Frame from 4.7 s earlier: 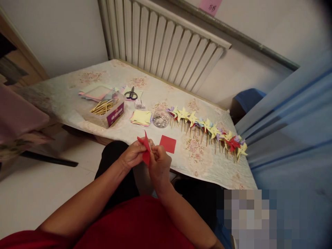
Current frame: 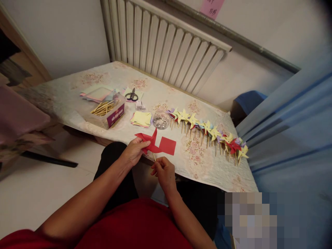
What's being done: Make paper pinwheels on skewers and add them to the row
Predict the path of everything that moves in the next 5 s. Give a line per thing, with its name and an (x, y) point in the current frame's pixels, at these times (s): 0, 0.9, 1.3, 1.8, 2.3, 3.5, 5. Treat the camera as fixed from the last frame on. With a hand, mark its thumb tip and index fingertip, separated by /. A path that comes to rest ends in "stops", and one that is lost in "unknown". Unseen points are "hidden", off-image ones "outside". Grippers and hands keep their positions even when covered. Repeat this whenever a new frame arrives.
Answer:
red paper pinwheel on skewer: (151, 142) (156, 142) (158, 142) (160, 141) (159, 141) (160, 142) (163, 141)
left hand: (153, 142)/(151, 140) (152, 140)/(151, 143) (155, 148)/(152, 148) (155, 149)/(152, 150) (155, 148)/(150, 150) (159, 154)/(153, 155) (162, 149)/(156, 154)
right hand: (156, 162)/(155, 164) (158, 160)/(159, 162) stops

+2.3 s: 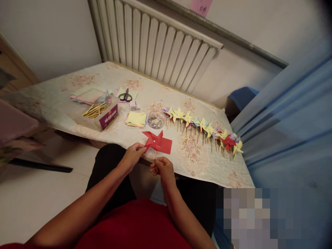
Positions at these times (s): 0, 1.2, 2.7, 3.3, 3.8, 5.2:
red paper pinwheel on skewer: (154, 141) (155, 141) (157, 141) (157, 141) (158, 141) (192, 139)
left hand: (150, 148)/(145, 150) (154, 154)/(148, 155) (156, 149)/(152, 154) (156, 146)/(152, 154) (162, 158)/(155, 159) (146, 138)/(143, 141)
right hand: (155, 159)/(156, 161) (153, 162)/(153, 161) (154, 161)/(155, 161) (153, 161)/(155, 161) (156, 161)/(155, 160) (194, 157)/(193, 158)

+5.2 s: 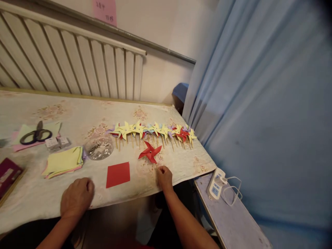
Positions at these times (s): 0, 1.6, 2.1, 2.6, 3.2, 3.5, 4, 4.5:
red paper pinwheel on skewer: (150, 152) (172, 132) (171, 132) (164, 130) (161, 130) stops
right hand: (159, 169)/(158, 172) (176, 146)/(174, 145) (176, 146)/(173, 146) (167, 145)/(165, 145) (164, 145)/(162, 145) (163, 145)/(161, 145) (162, 145)/(161, 146) (166, 145)/(163, 146)

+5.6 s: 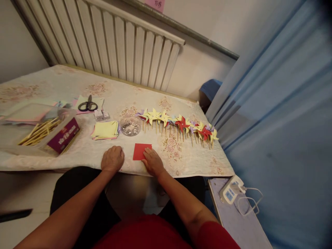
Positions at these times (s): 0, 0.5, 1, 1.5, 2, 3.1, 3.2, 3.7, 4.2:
left hand: (122, 151)/(121, 153) (122, 151)/(121, 153) (138, 155)/(139, 148) stops
right hand: (142, 160)/(142, 153) (143, 158)/(144, 151) (156, 151)/(154, 146) (153, 150)/(153, 146) (151, 147)/(149, 148) (150, 147)/(149, 147) (150, 147)/(149, 147) (152, 144)/(150, 147) (140, 162)/(141, 151)

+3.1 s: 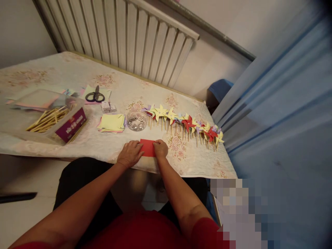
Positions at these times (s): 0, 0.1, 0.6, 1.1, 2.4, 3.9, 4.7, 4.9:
right hand: (155, 143)/(154, 143) (155, 144)/(154, 143) (157, 141)/(155, 143) (144, 157)/(146, 147) (146, 158)/(152, 146) (144, 159)/(151, 146) stops

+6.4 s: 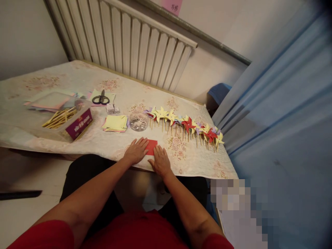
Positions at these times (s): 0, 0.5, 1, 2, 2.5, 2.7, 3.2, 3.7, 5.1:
left hand: (147, 149)/(150, 142) (147, 149)/(150, 142) (147, 150)/(149, 142) (147, 149)/(148, 141) (140, 146)/(141, 140) (139, 145)/(140, 140) (139, 143)/(140, 142) (140, 137)/(140, 140) (141, 135)/(142, 138)
right hand: (148, 159)/(153, 148) (151, 160)/(155, 149) (152, 165)/(155, 153) (149, 150)/(153, 141) (157, 149)/(160, 143) (162, 149)/(162, 145) (163, 150)/(162, 146) (163, 150)/(161, 146) (152, 150)/(159, 145)

